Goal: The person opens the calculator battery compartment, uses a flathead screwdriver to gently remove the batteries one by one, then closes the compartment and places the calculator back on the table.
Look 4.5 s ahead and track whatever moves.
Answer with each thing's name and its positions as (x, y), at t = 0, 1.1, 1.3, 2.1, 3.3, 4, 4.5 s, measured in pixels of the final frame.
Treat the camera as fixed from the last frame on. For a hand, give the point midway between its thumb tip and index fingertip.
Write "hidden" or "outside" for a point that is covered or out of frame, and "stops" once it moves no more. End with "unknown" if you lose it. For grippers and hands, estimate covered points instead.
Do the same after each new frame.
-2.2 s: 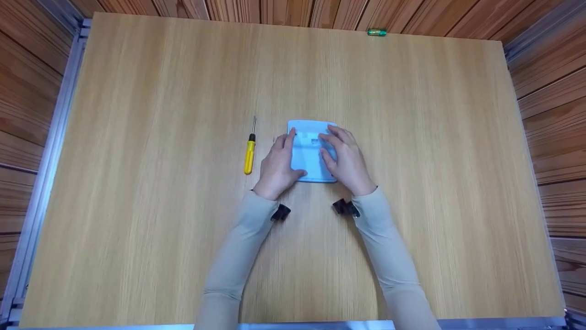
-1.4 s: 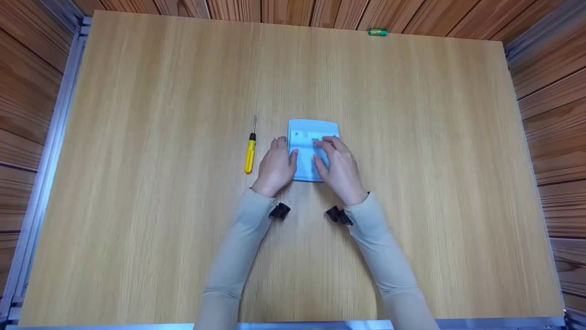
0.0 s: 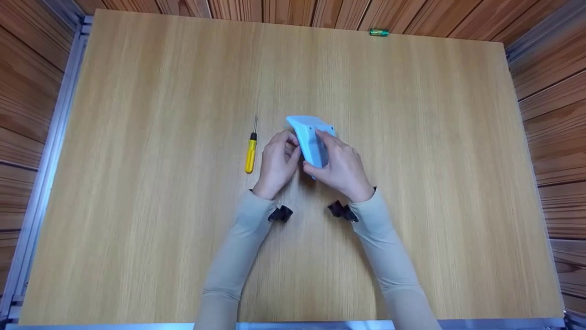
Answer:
light blue calculator: (312, 142) (331, 128) (336, 131) (322, 137) (315, 135) (317, 140) (317, 141)
left hand: (304, 145) (315, 151) (314, 151) (313, 142) (302, 138) stops
right hand: (314, 148) (341, 140) (348, 136) (347, 140) (347, 143) (346, 149) (345, 151)

